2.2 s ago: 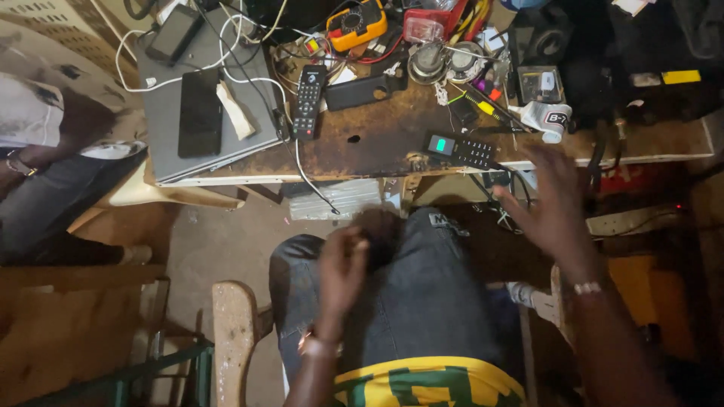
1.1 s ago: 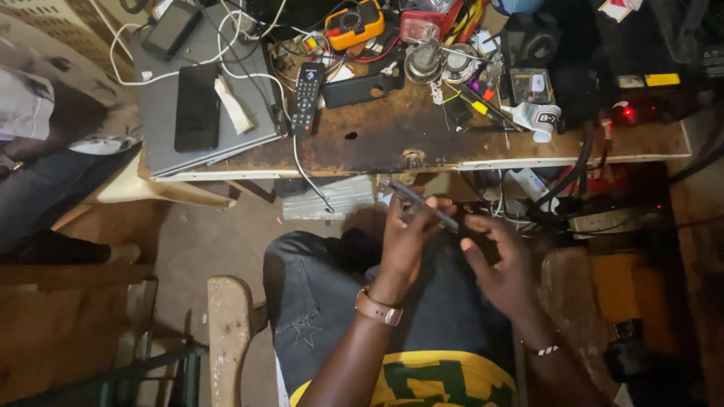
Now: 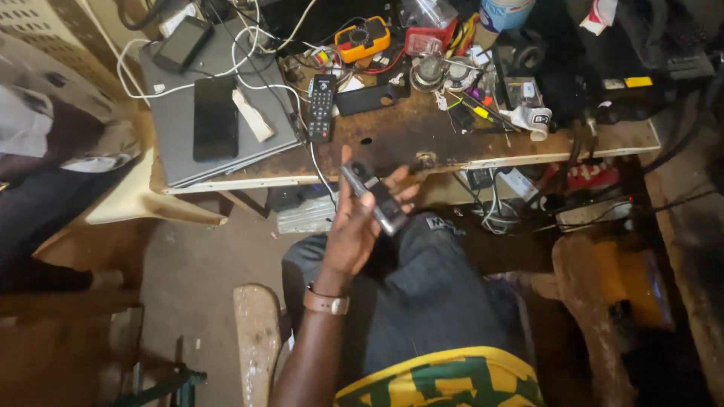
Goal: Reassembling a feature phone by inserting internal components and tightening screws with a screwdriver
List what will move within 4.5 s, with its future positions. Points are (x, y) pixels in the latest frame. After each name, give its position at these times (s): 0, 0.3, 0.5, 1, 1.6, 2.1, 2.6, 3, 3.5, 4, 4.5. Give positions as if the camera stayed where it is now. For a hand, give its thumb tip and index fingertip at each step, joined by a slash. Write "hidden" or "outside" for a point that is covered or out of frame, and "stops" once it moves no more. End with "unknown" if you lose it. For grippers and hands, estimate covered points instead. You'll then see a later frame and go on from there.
dark grey feature phone: (374, 197) (350, 164) (345, 158) (330, 132) (333, 141) (332, 141) (332, 141) (332, 143) (338, 143) stops
yellow and black screwdriver: (481, 112) (481, 112) (474, 122) (563, 134) (417, 108) (417, 107) (418, 107) (421, 107) (510, 90) (496, 88) (503, 98)
left hand: (371, 200)/(349, 152) (329, 154)/(343, 129) (323, 147)/(345, 129) (311, 132)/(339, 121) (314, 136)/(343, 126) stops
right hand: (554, 311)/(557, 303) (540, 228)/(501, 244) (474, 128)/(475, 112) (551, 140)/(539, 146) (404, 81)/(404, 86) (404, 80)/(404, 86) (406, 82)/(406, 85) (410, 81)/(410, 88) (492, 67)/(500, 74) (471, 56)/(484, 66) (482, 65)/(498, 77)

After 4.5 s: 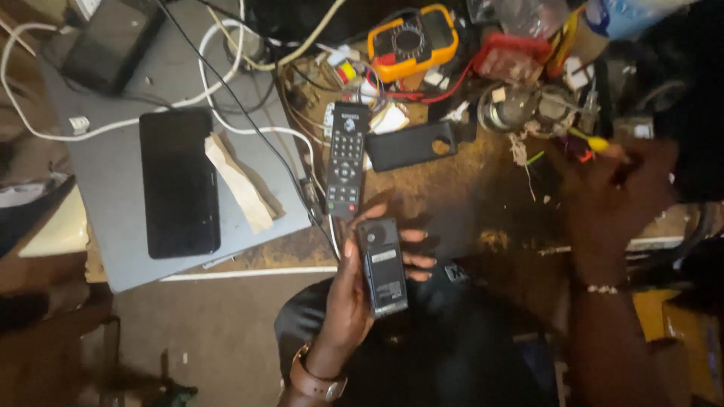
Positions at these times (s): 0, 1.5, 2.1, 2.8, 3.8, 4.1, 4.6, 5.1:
yellow and black screwdriver: (596, 144) (494, 166) (463, 153) (449, 206) (440, 203) (438, 207) (473, 212) (435, 228)
right hand: (617, 134)/(624, 141) (516, 167)/(516, 161) (484, 146)/(473, 144) (469, 195)/(468, 195) (459, 192)/(456, 194) (457, 194)/(451, 197) (493, 202)/(497, 176) (454, 218)/(449, 217)

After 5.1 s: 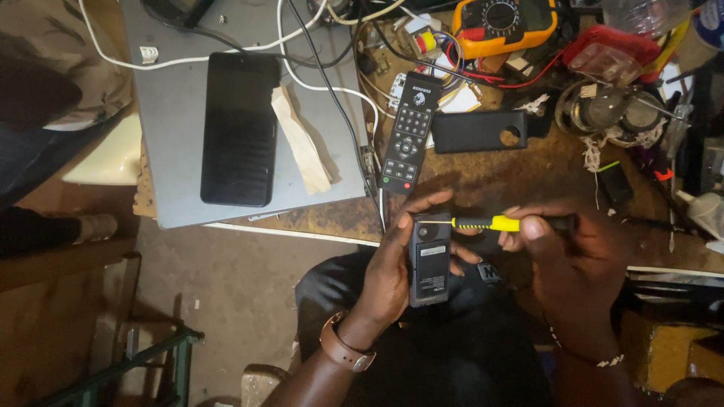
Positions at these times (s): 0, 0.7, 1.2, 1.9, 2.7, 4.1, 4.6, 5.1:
dark grey feature phone: (429, 259) (430, 268) (432, 273) (433, 270) (433, 273) (431, 267) stops
yellow and black screwdriver: (502, 224) (498, 253) (494, 254) (497, 254) (500, 254) (531, 231) (514, 149) (515, 149)
left hand: (408, 217)/(453, 195) (434, 237)/(456, 199) (436, 242)/(459, 214) (435, 239)/(457, 220) (438, 240)/(456, 220) (437, 237)/(451, 205) (427, 227)/(454, 211) (422, 226)/(452, 207)
right hand: (529, 217)/(519, 215) (505, 268)/(515, 243) (496, 265)/(497, 225) (483, 270)/(486, 225) (481, 256)/(504, 219) (513, 236)/(520, 225) (530, 149)/(522, 138) (531, 151)/(524, 140)

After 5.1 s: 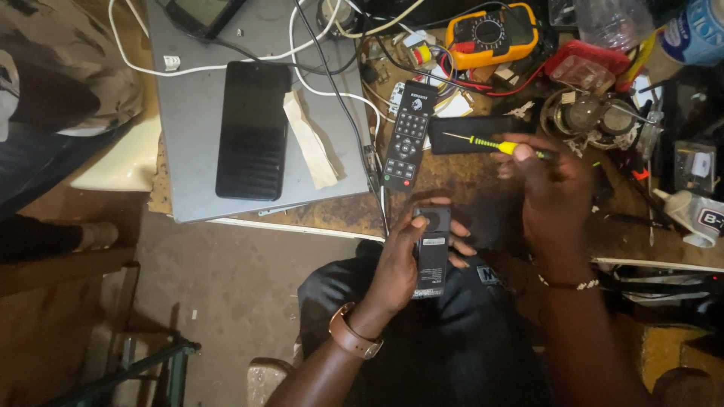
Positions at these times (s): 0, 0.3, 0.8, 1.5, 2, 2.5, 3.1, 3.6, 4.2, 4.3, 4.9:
yellow and black screwdriver: (506, 147) (539, 191) (529, 198) (524, 197) (511, 228) stops
right hand: (519, 148)/(513, 139) (560, 179)/(541, 186) (543, 179)/(526, 202) (538, 181)/(520, 200) (511, 227)/(505, 221) (498, 230)/(495, 207) (501, 234)/(499, 215) (498, 234)/(497, 205) (497, 228)/(498, 204) (494, 222)/(501, 190) (488, 225)/(510, 182)

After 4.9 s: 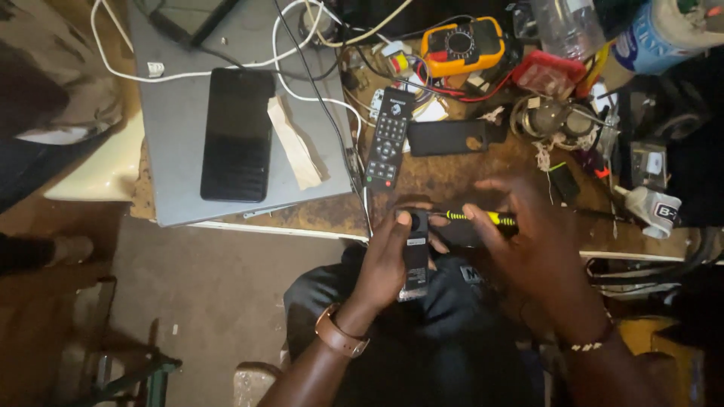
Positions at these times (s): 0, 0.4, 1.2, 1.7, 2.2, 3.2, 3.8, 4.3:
dark grey feature phone: (414, 253) (412, 252) (412, 236) (409, 228) (400, 218) stops
yellow and black screwdriver: (484, 217) (481, 215) (484, 162) (472, 155) (520, 223) (459, 253) (458, 255) (446, 302)
left hand: (406, 213)/(432, 208) (406, 213)/(432, 208) (396, 206)/(429, 182) (389, 203)/(421, 176) (375, 200)/(409, 169) (358, 195)/(411, 167) (358, 196)/(410, 170) (358, 199)/(407, 172)
right hand: (466, 217)/(485, 177) (466, 221)/(482, 182) (496, 160)/(485, 152) (480, 153)/(469, 147) (523, 232)/(515, 211) (460, 251)/(450, 248) (459, 254)/(450, 250) (443, 310)/(427, 288)

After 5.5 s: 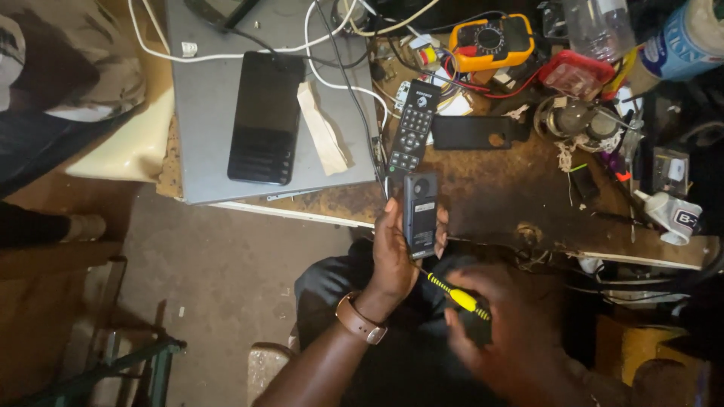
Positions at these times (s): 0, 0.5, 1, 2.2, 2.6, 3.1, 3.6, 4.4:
yellow and black screwdriver: (462, 298) (468, 296) (463, 297) (554, 180) (504, 132) (502, 133) (515, 136) (520, 242)
left hand: (392, 202)/(433, 201) (391, 202)/(434, 200) (392, 203)/(435, 201) (403, 202)/(444, 206) (407, 196)/(446, 197) (409, 195)/(445, 187) (407, 194)/(446, 191) (441, 207)/(440, 188)
right hand: (451, 310)/(457, 270) (455, 297)/(466, 264) (449, 304)/(459, 268) (566, 180)/(554, 172) (518, 124)/(502, 124) (514, 124)/(500, 126) (533, 129)/(516, 128) (543, 233)/(524, 233)

